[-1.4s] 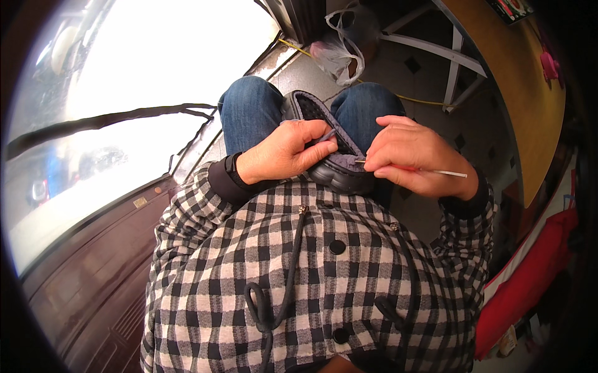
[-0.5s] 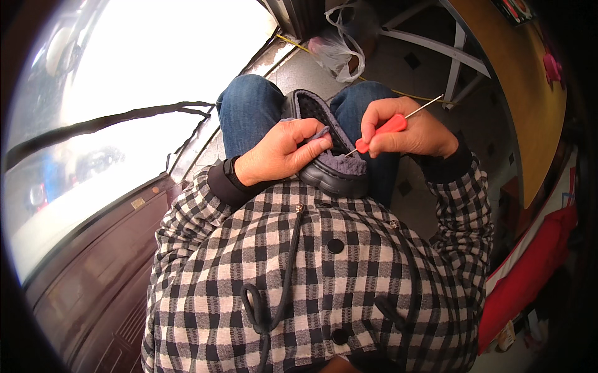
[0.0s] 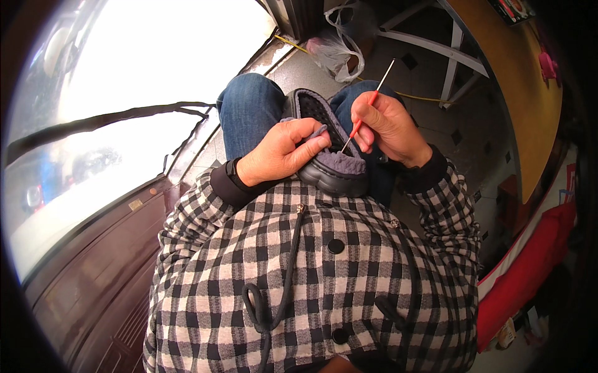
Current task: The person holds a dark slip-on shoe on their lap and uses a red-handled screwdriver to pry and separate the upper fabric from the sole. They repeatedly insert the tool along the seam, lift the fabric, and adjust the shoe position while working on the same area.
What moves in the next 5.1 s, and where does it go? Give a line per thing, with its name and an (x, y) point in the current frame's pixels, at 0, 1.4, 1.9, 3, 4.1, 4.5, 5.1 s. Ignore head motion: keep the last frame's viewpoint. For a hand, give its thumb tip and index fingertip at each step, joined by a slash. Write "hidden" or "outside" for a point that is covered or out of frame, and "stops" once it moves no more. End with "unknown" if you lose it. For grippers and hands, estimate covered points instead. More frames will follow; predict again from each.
dark slip-on shoe: (332, 151) (327, 146) (316, 140) (317, 137) (310, 133) (312, 143) (320, 149)
red-handled screwdriver: (367, 107) (376, 116) (357, 139) (370, 144) (374, 133) (369, 133) (362, 129)
left hand: (325, 142)/(324, 144) (320, 123)/(322, 129) (309, 115)/(310, 119) (309, 154)/(311, 126) (292, 125)/(299, 136) (311, 149)/(312, 127) (315, 152)/(324, 122)
right hand: (360, 103)/(356, 120) (380, 104)/(364, 114) (354, 135)/(336, 129) (370, 138)/(346, 138) (373, 126)/(343, 133) (367, 127)/(340, 132) (350, 126)/(333, 128)

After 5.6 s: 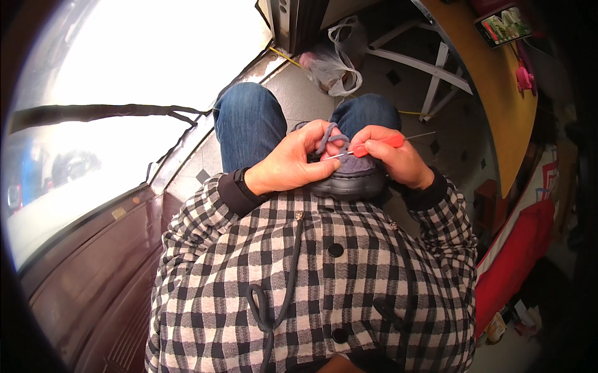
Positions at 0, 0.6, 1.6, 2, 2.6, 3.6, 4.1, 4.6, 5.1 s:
red-handled screwdriver: (378, 145) (375, 143) (381, 143) (395, 158) (392, 163) (396, 161) (402, 162) stops
left hand: (338, 166)/(341, 140) (335, 179)/(340, 134) (333, 180)/(349, 138) (338, 182)/(354, 152) (334, 157)/(334, 170) (333, 150)/(335, 167) (333, 150)/(335, 165) (331, 149)/(333, 164) (323, 142)/(328, 159)
right hand: (364, 145)/(351, 150) (362, 143)/(345, 140) (372, 140)/(356, 144) (385, 156)/(368, 156) (384, 161)/(366, 163) (387, 158)/(370, 162) (390, 159)/(374, 162) (393, 157)/(376, 160) (392, 154)/(374, 158)

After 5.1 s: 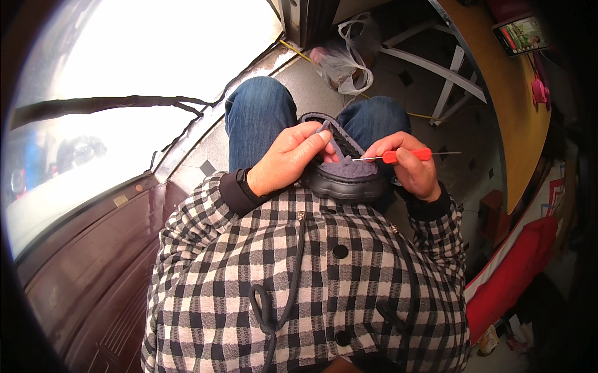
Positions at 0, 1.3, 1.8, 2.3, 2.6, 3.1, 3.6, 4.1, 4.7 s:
dark slip-on shoe: (340, 160) (343, 154) (346, 157) (348, 153) (350, 154) (350, 147) (351, 153) (348, 157) (352, 164)
red-handled screwdriver: (406, 156) (404, 155) (407, 153) (407, 149) (405, 154) (404, 150) (407, 157) (405, 158) (394, 155)
left hand: (326, 134)/(329, 153) (316, 114)/(323, 132) (327, 121)/(331, 142) (330, 119)/(335, 141) (325, 108)/(330, 127) (304, 97)/(311, 116) (307, 96)/(328, 87) (328, 131)/(330, 124) (340, 159)/(360, 138)
right hand: (397, 151)/(379, 154) (397, 150)/(376, 151) (395, 151)/(381, 155) (389, 151)/(375, 153) (390, 155)/(376, 155) (393, 156)/(379, 143) (398, 164)/(384, 155) (391, 166)/(382, 158) (384, 160)/(374, 149)

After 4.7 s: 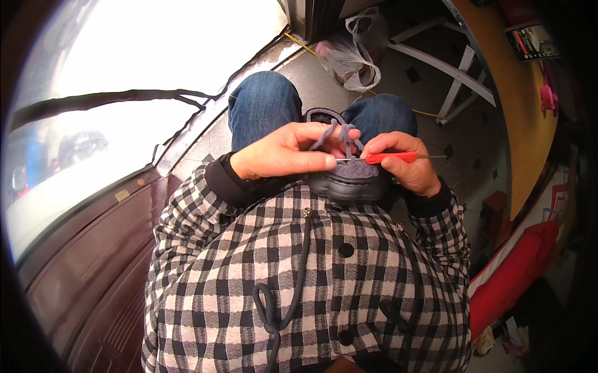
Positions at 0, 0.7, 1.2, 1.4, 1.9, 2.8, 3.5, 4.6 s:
dark slip-on shoe: (346, 166) (332, 162) (325, 143) (324, 142) (324, 152) (329, 149) (320, 144) (317, 148)
red-handled screwdriver: (391, 158) (371, 140) (365, 118) (363, 119) (366, 128) (375, 128) (369, 132) (371, 136)
left hand: (333, 161)/(354, 140) (325, 170)/(342, 119) (318, 149)/(339, 101) (317, 150)/(338, 102) (311, 161)/(336, 111) (325, 171)/(349, 113) (315, 166)/(338, 121) (307, 159)/(336, 128)
right hand: (380, 163)/(369, 150) (349, 158)/(339, 142) (339, 140)/(336, 116) (341, 140)/(336, 122) (348, 129)/(342, 132) (364, 134)/(352, 133) (358, 134)/(347, 137) (356, 140)/(349, 142)

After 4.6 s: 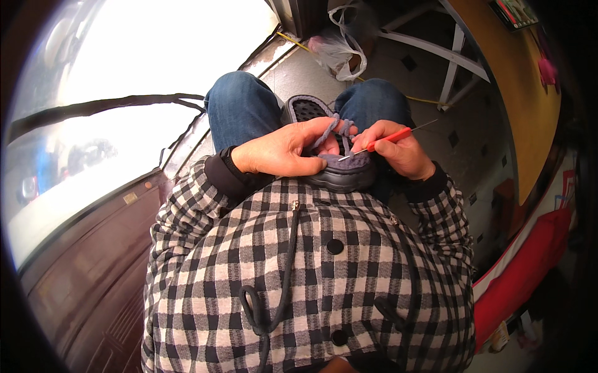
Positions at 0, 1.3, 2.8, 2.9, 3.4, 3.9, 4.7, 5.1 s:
dark slip-on shoe: (335, 153) (336, 157) (326, 157) (325, 157) (323, 150) (320, 135) (325, 140) (325, 140)
red-handled screwdriver: (389, 140) (389, 143) (372, 191) (371, 189) (345, 166) (343, 152) (369, 147) (370, 152)
left hand: (324, 165)/(353, 133) (322, 167)/(355, 142) (337, 143)/(348, 131) (338, 142)/(347, 133) (332, 129)/(340, 120) (320, 122)/(312, 120) (317, 143)/(316, 141) (318, 149)/(318, 147)
right hand: (374, 144)/(366, 147) (371, 148)/(366, 152) (356, 181)/(354, 174) (355, 181)/(355, 173) (344, 174)/(352, 165) (343, 159)/(351, 155) (351, 149)/(350, 148) (349, 163)/(348, 159)

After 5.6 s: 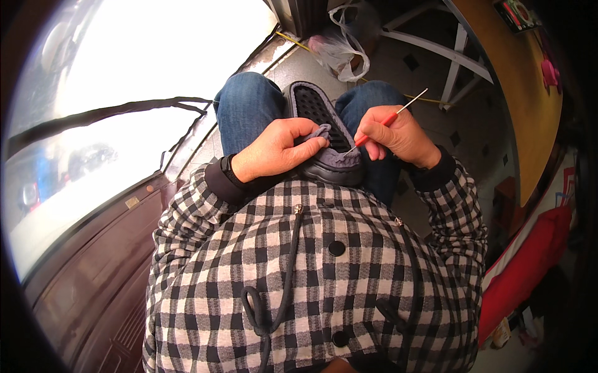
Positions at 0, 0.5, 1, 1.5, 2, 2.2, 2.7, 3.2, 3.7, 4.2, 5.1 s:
dark slip-on shoe: (327, 136) (327, 135) (326, 135) (322, 135) (318, 123) (318, 123) (329, 111) (331, 107) (328, 120) (325, 137) (314, 155)
red-handled screwdriver: (379, 129) (381, 132) (373, 130) (342, 167) (341, 158) (339, 154) (355, 149) (367, 157) (360, 169) (359, 172) (343, 183)
left hand: (321, 144)/(321, 143) (321, 142)/(322, 142) (320, 139)/(322, 139) (317, 130)/(314, 130) (304, 107)/(301, 125) (303, 113)/(314, 124) (312, 102)/(325, 107) (249, 140)/(284, 95) (282, 130)/(265, 148) (327, 125)/(327, 122) (305, 156)/(296, 158)
right hand: (359, 126)/(360, 142) (361, 129)/(357, 142) (346, 138)/(348, 146) (347, 174)/(340, 170) (342, 165)/(335, 160) (342, 163)/(333, 156) (359, 155)/(349, 155) (368, 163)/(360, 165) (363, 174)/(355, 178) (360, 178)/(351, 179) (348, 189)/(339, 192)

